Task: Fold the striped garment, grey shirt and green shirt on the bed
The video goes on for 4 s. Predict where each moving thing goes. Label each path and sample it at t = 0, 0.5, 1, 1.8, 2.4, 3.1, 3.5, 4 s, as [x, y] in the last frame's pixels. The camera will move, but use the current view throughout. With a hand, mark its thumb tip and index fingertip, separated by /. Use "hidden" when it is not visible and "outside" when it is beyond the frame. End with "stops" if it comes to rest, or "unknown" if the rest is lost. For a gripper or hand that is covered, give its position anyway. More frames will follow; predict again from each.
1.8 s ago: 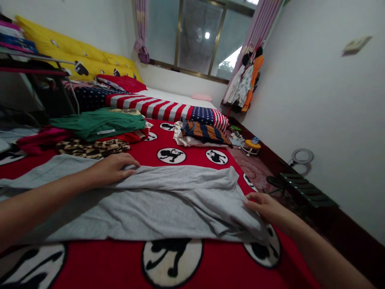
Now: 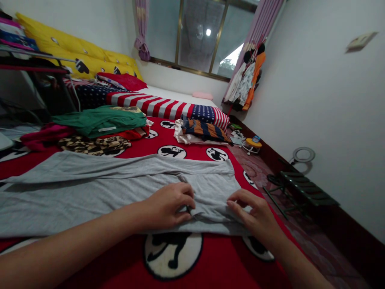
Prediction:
grey shirt: [129, 193] [130, 191] [136, 193] [165, 189] [161, 191] [151, 197] [153, 201] [160, 204]
left hand: [188, 216]/[194, 213] [207, 175]/[209, 168] [202, 170]/[198, 159] [98, 155]/[101, 152] [98, 160]/[99, 158] [97, 147]/[98, 149] [119, 153]/[119, 154] [132, 152]/[131, 153]
right hand: [227, 206]/[227, 211] [225, 167]/[222, 164] [213, 171]/[224, 159] [211, 176]/[215, 165] [190, 172]/[188, 169] [156, 177]/[153, 178] [150, 181]/[148, 182] [149, 181]/[145, 183]

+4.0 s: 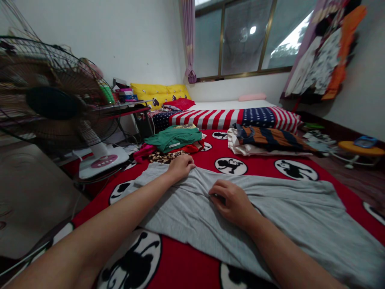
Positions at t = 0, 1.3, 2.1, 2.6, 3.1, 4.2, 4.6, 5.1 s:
grey shirt: [226, 225] [235, 215] [276, 222] [280, 227] [287, 231] [284, 238] [304, 226] [281, 157]
left hand: [194, 165]/[193, 166] [232, 159]/[232, 158] [230, 192]/[227, 182] [241, 215]/[237, 191] [248, 222]/[247, 203] [223, 186]/[223, 179] [219, 184]/[222, 179] [205, 171]/[205, 168]
right hand: [214, 197]/[210, 198] [227, 174]/[221, 167] [367, 229]/[356, 211] outside/[382, 226] [356, 205]/[349, 200] [239, 180]/[244, 177] [233, 222]/[233, 218] [267, 125]/[260, 122]

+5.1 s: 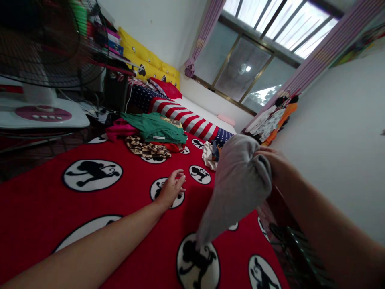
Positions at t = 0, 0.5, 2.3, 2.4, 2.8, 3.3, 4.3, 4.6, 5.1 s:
grey shirt: [236, 181] hidden [231, 162] stops
green shirt: [155, 128] [155, 128] [155, 128] [155, 128] [155, 128] [155, 128] [162, 127] [172, 126] [169, 151]
leopard-print garment with beige lining: [147, 149] [147, 149] [147, 149] [147, 149] [147, 149] [147, 149] [147, 149] [147, 149] [143, 175]
left hand: [186, 175]/[184, 172] [167, 158]/[175, 163] [187, 182]/[185, 178] [187, 182]/[186, 178] [188, 183]/[187, 182] [190, 187]/[188, 186] [152, 135]/[153, 132] [159, 117]/[160, 118] [184, 185]/[189, 185]

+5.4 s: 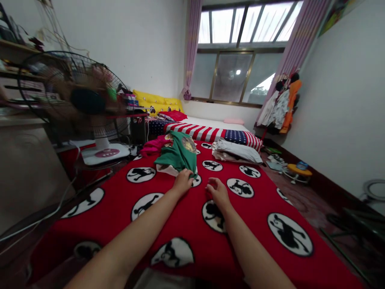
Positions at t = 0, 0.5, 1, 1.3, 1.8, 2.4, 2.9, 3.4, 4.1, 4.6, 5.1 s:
green shirt: [179, 154] [188, 176] [223, 176] [221, 173] [222, 172] [223, 173] [229, 175] [219, 163] [217, 175] [221, 179] [217, 182]
leopard-print garment with beige lining: [167, 169] [164, 162] [166, 164] [166, 164] [160, 156] [154, 155] stops
left hand: [192, 178]/[194, 176] [225, 219]/[224, 212] [196, 180]/[197, 172] [195, 183]/[194, 171] [181, 167]/[174, 161] [184, 165]/[183, 160] [191, 168]/[193, 168] [174, 132]/[176, 133] [199, 185]/[206, 177] [201, 169]/[200, 169] [194, 174]/[193, 174]
right hand: [207, 183]/[208, 180] [211, 176]/[208, 175] [250, 177]/[262, 173] [222, 182]/[229, 175] [233, 177]/[236, 176] [238, 175]/[237, 175] [260, 174]/[256, 175] unknown

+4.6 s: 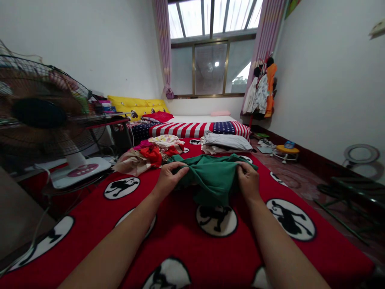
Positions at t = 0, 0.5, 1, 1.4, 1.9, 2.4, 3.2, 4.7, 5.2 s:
green shirt: [211, 177] [208, 179] [208, 179] [208, 180] [208, 177] [213, 193] [207, 211] [206, 192] [209, 194]
left hand: [187, 169]/[187, 170] [182, 176]/[182, 176] [181, 176]/[182, 175] [181, 176]/[181, 176] [176, 169]/[176, 171] [174, 165]/[181, 172] [171, 174]/[169, 170] [167, 158]/[163, 142] [159, 191]/[172, 191]
right hand: [237, 166]/[233, 164] [227, 177]/[224, 177] [226, 177]/[223, 177] [226, 176]/[224, 176] [209, 195]/[207, 190] [244, 170]/[238, 172] [241, 176]/[240, 169] [236, 154]/[238, 144] [260, 203]/[246, 194]

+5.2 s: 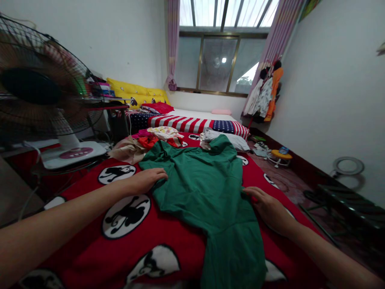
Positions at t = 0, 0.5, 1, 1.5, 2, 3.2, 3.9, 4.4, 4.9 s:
green shirt: [205, 189] [205, 188] [202, 187] [194, 190] [194, 192] [192, 187] [194, 185] [193, 170] [192, 169]
left hand: [156, 181]/[168, 182] [118, 192]/[122, 196] [162, 184]/[166, 181] [108, 206]/[109, 205] [173, 169]/[175, 162] [153, 176]/[153, 166] [135, 221]/[140, 218] [161, 164]/[156, 167] [134, 184]/[141, 175]
right hand: [253, 202]/[240, 192] [265, 195]/[259, 199] [255, 186]/[254, 183] [252, 188]/[251, 185] [234, 180]/[233, 181] [237, 181]/[235, 179] [262, 252]/[255, 244] [249, 171]/[247, 177] [245, 187]/[245, 181]

